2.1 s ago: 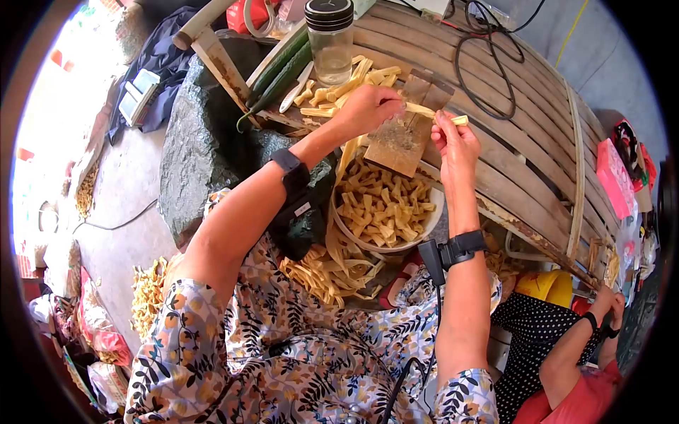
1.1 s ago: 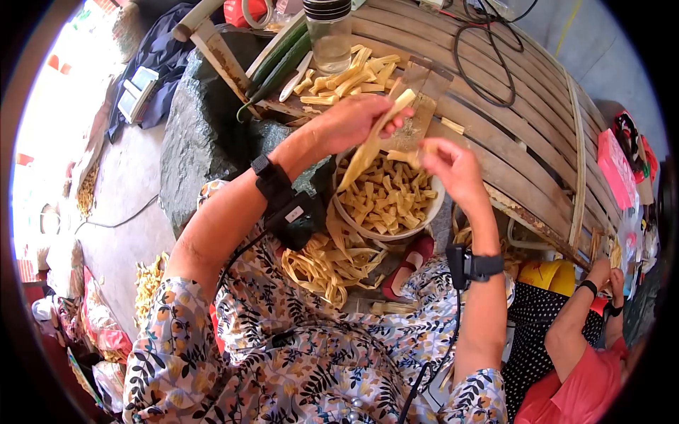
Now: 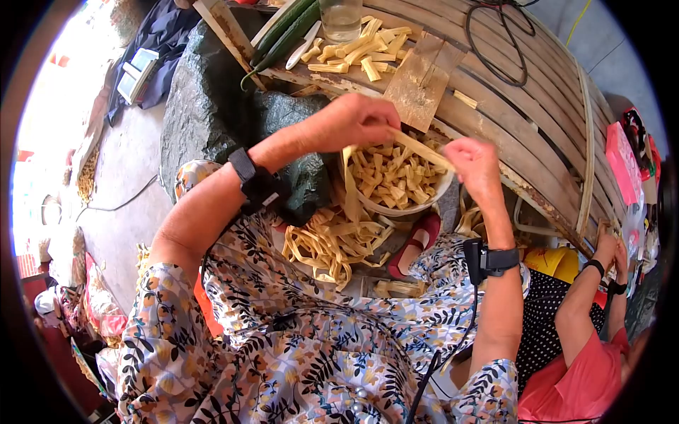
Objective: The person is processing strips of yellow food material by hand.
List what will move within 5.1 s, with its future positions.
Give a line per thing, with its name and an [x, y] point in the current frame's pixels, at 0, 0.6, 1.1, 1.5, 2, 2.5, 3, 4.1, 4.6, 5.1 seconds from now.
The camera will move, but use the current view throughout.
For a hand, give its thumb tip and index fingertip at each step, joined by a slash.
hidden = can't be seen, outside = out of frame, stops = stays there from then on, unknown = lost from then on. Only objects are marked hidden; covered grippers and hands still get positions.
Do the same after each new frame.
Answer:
long yellow tofu skin strip: [408, 143] [405, 164] [366, 169] [366, 178] [361, 181] [350, 179] [339, 137] [359, 152] [357, 127] [355, 120]
yellow tofu skin knot: hidden hidden hidden hidden [430, 125] [438, 129] [446, 107] [427, 102] [458, 89] [460, 67]
left hand: [391, 140]/[395, 131] [419, 148]/[427, 181] [421, 121]/[415, 130] [414, 119]/[411, 131] [404, 126]/[401, 146] [395, 127]/[390, 146] [401, 100]/[397, 108] [424, 118]/[423, 125] [412, 90]/[409, 106] [412, 53]/[408, 63]
right hand: [438, 153]/[436, 157] [412, 153]/[411, 130] [416, 138]/[417, 132] [428, 131]/[427, 125] [430, 133]/[426, 121] [438, 126]/[434, 129] [454, 95]/[443, 100] [428, 104]/[426, 101] [451, 89]/[446, 87] [457, 63]/[453, 67]

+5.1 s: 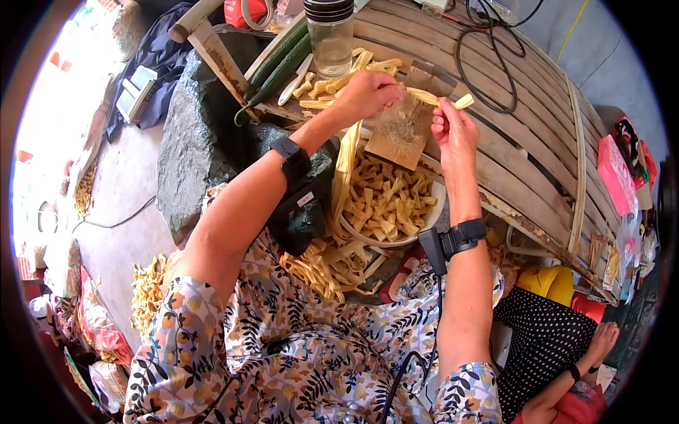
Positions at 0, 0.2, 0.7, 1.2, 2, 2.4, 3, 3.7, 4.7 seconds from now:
long yellow tofu skin strip: [346, 159] [347, 159] [345, 154] [363, 200] [400, 193] [388, 193] [359, 215] [354, 223] [348, 225]
yellow tofu skin knot: [448, 104] [450, 103] [450, 118] hidden hidden hidden hidden hidden hidden
left hand: [401, 92]/[397, 101] [404, 91]/[399, 100] [391, 96]/[395, 102] [411, 163]/[417, 163] [396, 192]/[395, 182] [407, 179]/[407, 200] [399, 155]/[404, 160] [403, 161]/[402, 165] [395, 173]/[396, 186]
right hand: [445, 100]/[441, 104] [446, 99]/[443, 104] [439, 121]/[438, 124] [438, 154]/[435, 142] [399, 198]/[394, 208] [409, 176]/[399, 159] [409, 168]/[419, 158] [406, 171]/[408, 176] [413, 170]/[412, 172]

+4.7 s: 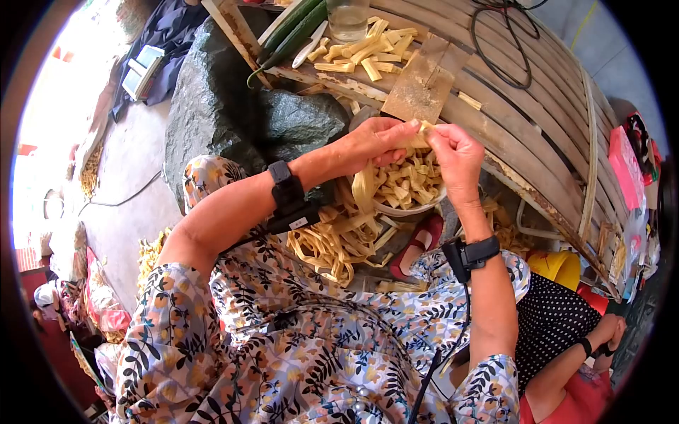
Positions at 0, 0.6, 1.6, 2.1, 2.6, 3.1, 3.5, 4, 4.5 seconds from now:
long yellow tofu skin strip: [363, 187] [359, 180] [347, 138] [354, 117] [349, 125] [349, 174] [351, 166] [377, 190] [364, 187]
yellow tofu skin knot: hidden [432, 129] [473, 105] [473, 70] [464, 89] hidden hidden hidden hidden
left hand: [413, 133]/[413, 147] [408, 138]/[405, 151] [399, 98]/[396, 112] [407, 48]/[403, 60] [387, 57]/[385, 64] [422, 128]/[420, 125] [395, 139]/[402, 135] [430, 149]/[427, 172] [419, 116]/[426, 125]
right hand: [432, 131]/[430, 133] [435, 131]/[432, 128] [463, 110]/[455, 105] [465, 66]/[462, 67] [458, 88]/[457, 91] [457, 115]/[453, 109] [438, 165]/[433, 167] [422, 149]/[418, 131] [433, 132]/[437, 119]

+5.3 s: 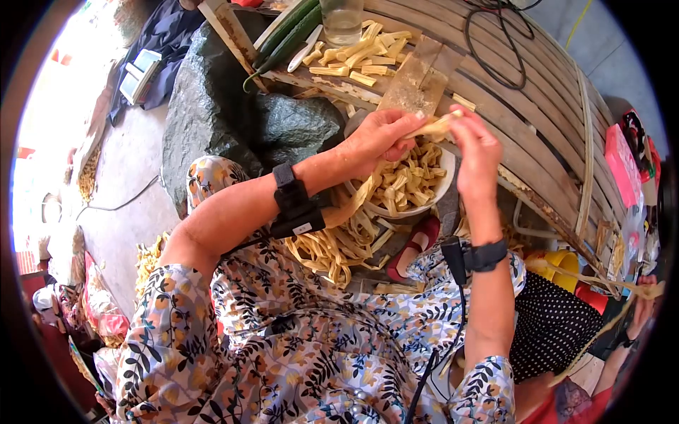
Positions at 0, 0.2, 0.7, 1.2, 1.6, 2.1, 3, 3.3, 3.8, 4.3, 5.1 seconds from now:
long yellow tofu skin strip: [366, 191] [361, 189] [358, 179] [353, 121] [358, 107] [364, 126] [358, 197] [355, 156] [368, 191] [354, 192] [345, 180]
yellow tofu skin knot: [438, 126] [445, 128] [449, 126] [474, 90] [467, 74] [434, 123] hidden hidden hidden hidden hidden
left hand: [420, 125]/[421, 133] [418, 130]/[419, 144] [406, 127]/[405, 143] [408, 77]/[407, 85] [410, 56]/[409, 62] [404, 83]/[410, 93] [398, 162]/[422, 155] [409, 133]/[404, 148] [419, 140]/[428, 155] [418, 137]/[410, 135] [413, 133]/[413, 151]
right hand: [455, 121]/[453, 117] [469, 118]/[465, 114] [433, 127]/[430, 128] [460, 84]/[458, 86] [454, 65]/[453, 68] [433, 125]/[437, 117] [427, 148]/[423, 160] [426, 164]/[406, 163] [416, 141]/[415, 122] [414, 144]/[413, 144] [432, 130]/[430, 125]

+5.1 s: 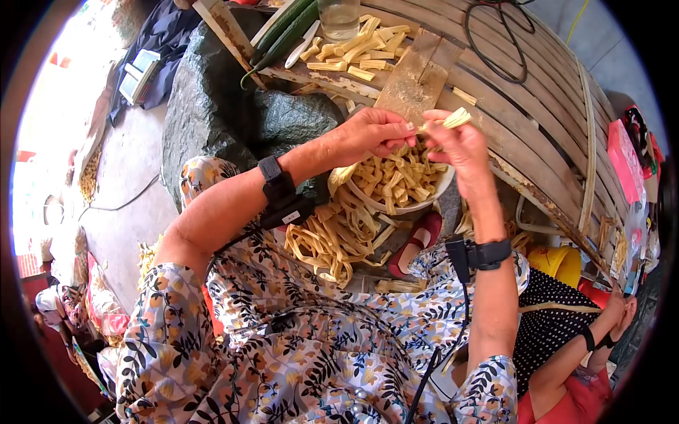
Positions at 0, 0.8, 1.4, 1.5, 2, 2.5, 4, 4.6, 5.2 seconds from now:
long yellow tofu skin strip: [343, 176] [356, 126] [353, 109] [350, 113] [343, 139] [415, 138] [351, 189] [343, 174] [348, 149]
yellow tofu skin knot: [446, 123] [471, 89] [464, 59] [456, 63] hidden hidden hidden hidden hidden
yellow tofu skin knot: hidden hidden hidden hidden hidden hidden hidden [431, 117] [448, 98]
left hand: [412, 127]/[413, 145] [406, 91]/[403, 105] [404, 43]/[400, 52] [399, 49]/[394, 57] [398, 102]/[407, 97] [410, 140]/[411, 131] [409, 122]/[399, 111] [410, 125]/[413, 140] [400, 112]/[398, 126]
right hand: [432, 124]/[429, 118] [459, 86]/[457, 85] [453, 53]/[451, 57] [447, 61]/[446, 64] [450, 109]/[450, 99] [431, 125]/[426, 132] [406, 131]/[410, 131] [446, 109]/[447, 114] [439, 103]/[434, 99]

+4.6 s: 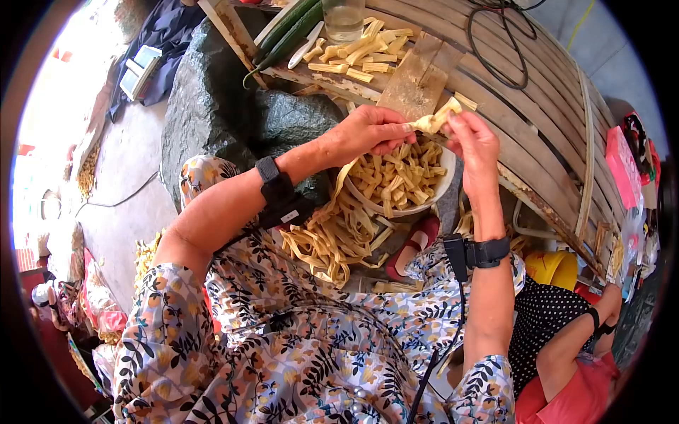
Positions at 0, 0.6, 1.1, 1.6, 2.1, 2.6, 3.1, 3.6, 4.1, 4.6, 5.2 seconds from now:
long yellow tofu skin strip: [344, 176] [350, 152] [356, 109] [355, 104] [350, 111] [366, 156] [337, 190] [371, 183] [364, 180] [342, 195] [354, 180]
yellow tofu skin knot: [433, 122] [450, 104] [468, 61] [468, 61] [458, 72] [399, 169] hidden hidden hidden hidden hidden
left hand: [412, 129]/[414, 144] [402, 116]/[399, 129] [408, 47]/[407, 57] [403, 47]/[404, 56] [394, 52]/[393, 59] [418, 121]/[420, 132] [409, 151]/[413, 143] [433, 138]/[435, 161] [415, 123]/[419, 133] [411, 135]/[402, 129] [417, 136]/[418, 140]
right hand: [448, 115]/[448, 119] [440, 109]/[436, 104] [461, 59]/[457, 59] [464, 62]/[460, 61] [449, 73]/[449, 72] [437, 125]/[436, 115] [428, 130]/[422, 133] [459, 122]/[429, 126] [424, 131]/[427, 115] [407, 141]/[406, 139] [450, 122]/[444, 122]

